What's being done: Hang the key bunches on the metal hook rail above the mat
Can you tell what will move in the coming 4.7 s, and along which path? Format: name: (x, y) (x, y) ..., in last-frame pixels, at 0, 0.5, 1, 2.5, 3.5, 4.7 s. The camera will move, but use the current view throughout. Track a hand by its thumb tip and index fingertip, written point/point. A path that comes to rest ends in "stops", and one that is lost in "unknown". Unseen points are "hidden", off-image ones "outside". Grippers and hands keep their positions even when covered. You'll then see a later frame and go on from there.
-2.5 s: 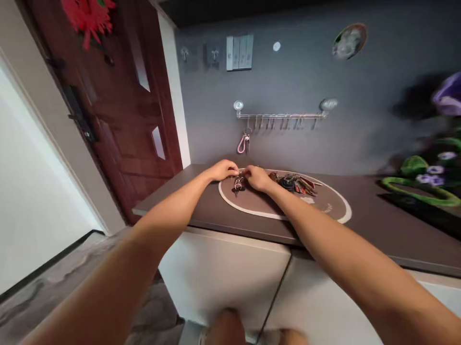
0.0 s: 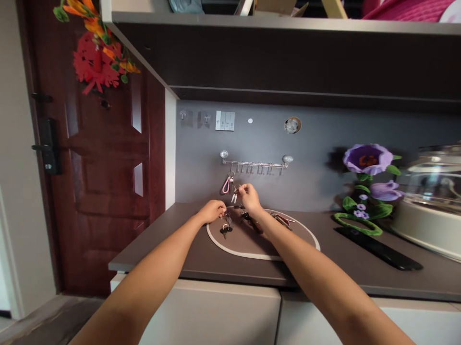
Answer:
silver key bunch: (235, 195) (234, 178) (235, 178) (235, 182) stops
left hand: (224, 210)/(225, 214) (223, 211)/(224, 216) (223, 211)/(224, 216) (225, 217)/(224, 215) (227, 210)/(226, 212) (229, 203)/(228, 203)
right hand: (240, 188)/(240, 189) (240, 170)/(238, 171) (238, 173)/(237, 174) (235, 214)/(230, 213) (233, 215)/(229, 215) (232, 204)/(232, 206)

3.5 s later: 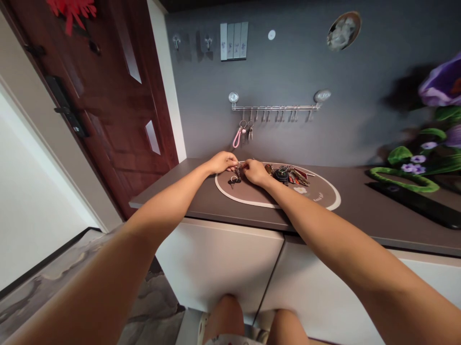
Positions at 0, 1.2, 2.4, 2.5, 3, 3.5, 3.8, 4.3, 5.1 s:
silver key bunch: (238, 171) (240, 165) (254, 127) stops
left hand: (238, 163)/(237, 165) (240, 155)/(240, 156) (237, 169)/(240, 173) (237, 169)/(240, 173) (238, 170)/(240, 172) (240, 171)/(238, 172) (237, 164)/(235, 170) (234, 178)/(234, 177) (237, 172)/(236, 171)
right hand: (245, 169)/(241, 169) (244, 157)/(244, 159) (259, 120)/(259, 119) (260, 120)/(259, 119) (260, 128)/(261, 126) (256, 143)/(255, 139) (246, 165)/(245, 161) (248, 174)/(245, 171) (243, 175)/(241, 171)

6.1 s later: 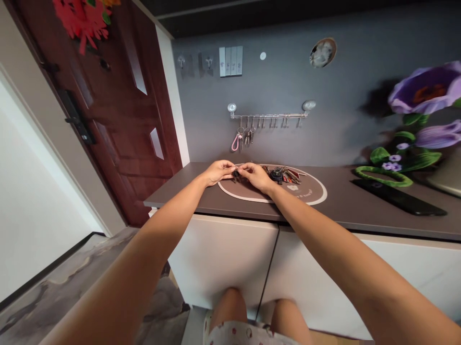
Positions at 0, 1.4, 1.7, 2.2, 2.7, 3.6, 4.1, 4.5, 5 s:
black-headed key bunch: (236, 173) (260, 130) (260, 130) (259, 134) stops
left hand: (236, 168)/(234, 168) (246, 151)/(248, 152) (245, 156)/(247, 157) (244, 158)/(245, 158) (243, 162)/(245, 160) (248, 166)/(250, 164) (248, 167)/(247, 167) (246, 168)/(245, 170) (247, 159)/(246, 165)
right hand: (238, 170)/(238, 172) (264, 126)/(263, 127) (264, 125)/(263, 126) (263, 130)/(263, 130) (264, 141)/(264, 139) (264, 162)/(263, 159) (262, 162)/(259, 160) (261, 162)/(258, 161) (258, 163)/(256, 161)

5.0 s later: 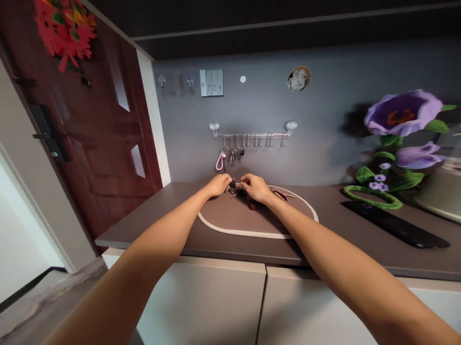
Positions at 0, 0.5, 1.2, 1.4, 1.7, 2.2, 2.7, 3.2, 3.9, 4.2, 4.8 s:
black-headed key bunch: (233, 186) (237, 182) (243, 179) (246, 174) (250, 161) (248, 151) stops
left hand: (231, 178)/(230, 185) (236, 174)/(238, 180) (240, 177)/(241, 179) (236, 177)/(239, 180) (236, 179)/(238, 183) (237, 181)/(238, 185) (236, 181)/(237, 185) (236, 182)/(236, 186) (238, 188)/(239, 188) (239, 192)/(239, 189) (234, 194)/(237, 194)
right hand: (242, 183)/(240, 181) (242, 177)/(240, 176) (247, 172)/(246, 174) (250, 167)/(249, 169) (255, 154)/(254, 157) (251, 142)/(249, 145) (253, 145)/(251, 147) (251, 149)/(250, 151) (252, 170)/(250, 168) (251, 180)/(248, 178) (250, 183)/(247, 181)

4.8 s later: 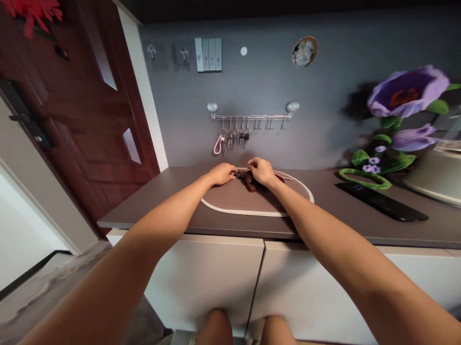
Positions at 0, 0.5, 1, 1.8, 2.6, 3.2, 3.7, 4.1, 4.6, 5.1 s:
key bunch with brown leather fob: (247, 180) (245, 179) (241, 176) (238, 172) (240, 169) (243, 166) (245, 168) (245, 165) (250, 167) (261, 160)
left hand: (234, 177)/(237, 177) (230, 171)/(234, 170) (225, 163)/(229, 165) (226, 158)/(226, 153) (230, 157)/(230, 152) (234, 155)/(233, 151) (233, 154)/(233, 150) (231, 154)/(232, 150) (238, 160)/(241, 155) (247, 162)/(250, 165)
right hand: (250, 166)/(246, 165) (251, 166)/(247, 164) (251, 166)/(246, 165) (252, 161)/(250, 159) (242, 161)/(243, 162) (244, 164)/(243, 164) (248, 160)/(246, 160) (250, 154)/(249, 155) (255, 146)/(255, 150) (264, 137)/(260, 145)

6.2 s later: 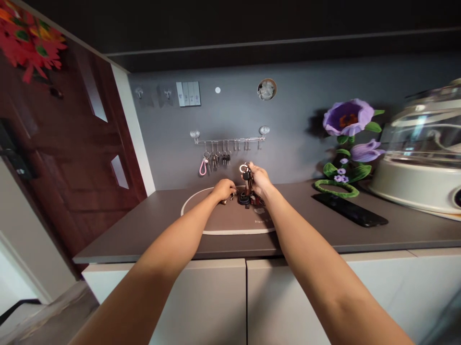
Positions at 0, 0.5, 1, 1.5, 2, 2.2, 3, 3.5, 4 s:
key bunch with brown leather fob: (248, 178) (246, 182) (243, 180) (244, 178) (246, 177) (246, 176) (247, 178) (247, 179) (244, 166)
key bunch with brass pendant: (227, 199) (221, 197) (228, 183) (232, 167) (235, 160) (235, 161) (237, 165) stops
left hand: (235, 191)/(237, 192) (228, 189)/(228, 191) (230, 169)/(230, 169) (230, 153)/(230, 155) (236, 146)/(237, 148) (234, 148)/(237, 149) (230, 163)/(232, 160) (229, 180)/(229, 184) (233, 181)/(233, 185)
right hand: (249, 162)/(248, 168) (245, 165)/(244, 170) (241, 165)/(241, 170) (245, 161)/(242, 169) (248, 160)/(245, 168) (248, 159)/(245, 167) (249, 159)/(246, 168) (247, 162)/(247, 168) (246, 148)/(245, 157)

